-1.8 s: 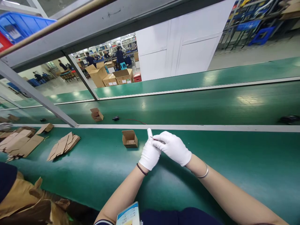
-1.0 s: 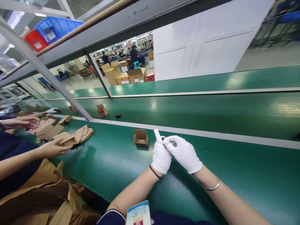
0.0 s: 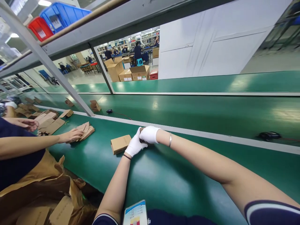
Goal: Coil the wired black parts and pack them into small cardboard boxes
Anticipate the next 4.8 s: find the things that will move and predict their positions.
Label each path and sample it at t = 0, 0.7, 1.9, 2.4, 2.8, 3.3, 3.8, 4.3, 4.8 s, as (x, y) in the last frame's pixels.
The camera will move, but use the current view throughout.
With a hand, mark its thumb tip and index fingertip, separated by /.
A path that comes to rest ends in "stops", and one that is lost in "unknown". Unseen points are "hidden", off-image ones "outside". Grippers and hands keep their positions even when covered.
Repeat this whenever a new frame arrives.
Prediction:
small brown cardboard box: (142, 135) (170, 110) (163, 104) stops
small brown cardboard box: (120, 144) (120, 138) (165, 139) (170, 138) stops
black part with red wire: hidden hidden outside outside outside outside (273, 130) (189, 142) (191, 151)
left hand: (147, 144)/(141, 128) (120, 142)/(118, 138) (161, 145)/(152, 130) (189, 191)/(194, 181) (196, 192)/(195, 182) (192, 182)/(194, 175) (204, 158)/(192, 140) (190, 139)/(186, 134) (195, 158)/(189, 142)
right hand: (147, 140)/(147, 139) (167, 117)/(167, 117) (167, 144)/(169, 131) outside unknown

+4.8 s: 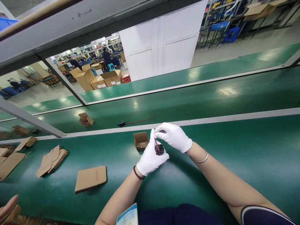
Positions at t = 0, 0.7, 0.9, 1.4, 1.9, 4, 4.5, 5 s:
small brown cardboard box: (141, 141) (141, 141) (141, 141) (141, 141) (141, 141) (143, 134) (152, 104) (92, 119)
black part with red wire: (159, 149) (157, 152) (152, 150) (154, 154) (145, 148) hidden hidden (141, 110)
small brown cardboard box: (91, 178) (91, 178) (91, 178) (91, 178) (91, 178) hidden hidden (124, 149)
left hand: (167, 152)/(160, 139) (169, 156)/(160, 135) (163, 152)/(151, 130) (163, 155)/(153, 131) (158, 144)/(147, 129) unknown
right hand: (155, 134)/(155, 135) (157, 139)/(156, 141) (155, 142)/(157, 145) (153, 140)/(154, 142) (156, 149)/(149, 142) (141, 143)/(143, 144) (145, 112)/(147, 113) (135, 136)/(134, 130)

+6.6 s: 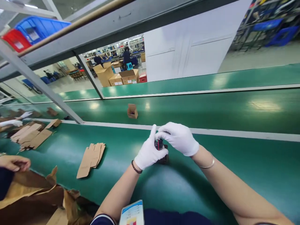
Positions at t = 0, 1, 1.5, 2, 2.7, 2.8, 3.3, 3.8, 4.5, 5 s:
small brown cardboard box: (163, 157) (163, 157) (163, 157) (163, 157) (159, 153) (158, 153) (165, 128) (170, 109) (154, 107) (154, 107)
black part with red wire: (159, 144) (153, 143) (149, 141) (146, 140) (157, 153) (156, 156) hidden hidden hidden hidden
flat brown cardboard box blank: (89, 160) (89, 160) (89, 160) (89, 160) (89, 160) (89, 160) (89, 160) (107, 150) (147, 160) (160, 152)
right hand: (157, 131)/(157, 132) (154, 144)/(156, 135) (151, 143)/(151, 143) (151, 143)/(152, 143) (167, 155)/(165, 157) (166, 157)/(163, 160) unknown

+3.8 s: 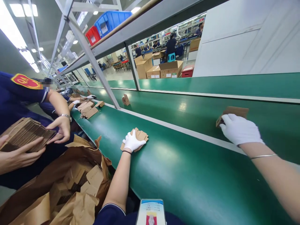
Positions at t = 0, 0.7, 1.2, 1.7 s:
small brown cardboard box: (232, 116) (221, 108) stops
flat brown cardboard box blank: (137, 137) (186, 166) (208, 165) (217, 168)
left hand: (146, 140)/(136, 131) (173, 155)/(185, 146) (200, 166)/(198, 156) (192, 139)/(183, 139)
right hand: (221, 122)/(221, 122) (189, 143)/(192, 130) (203, 141)/(196, 133) unknown

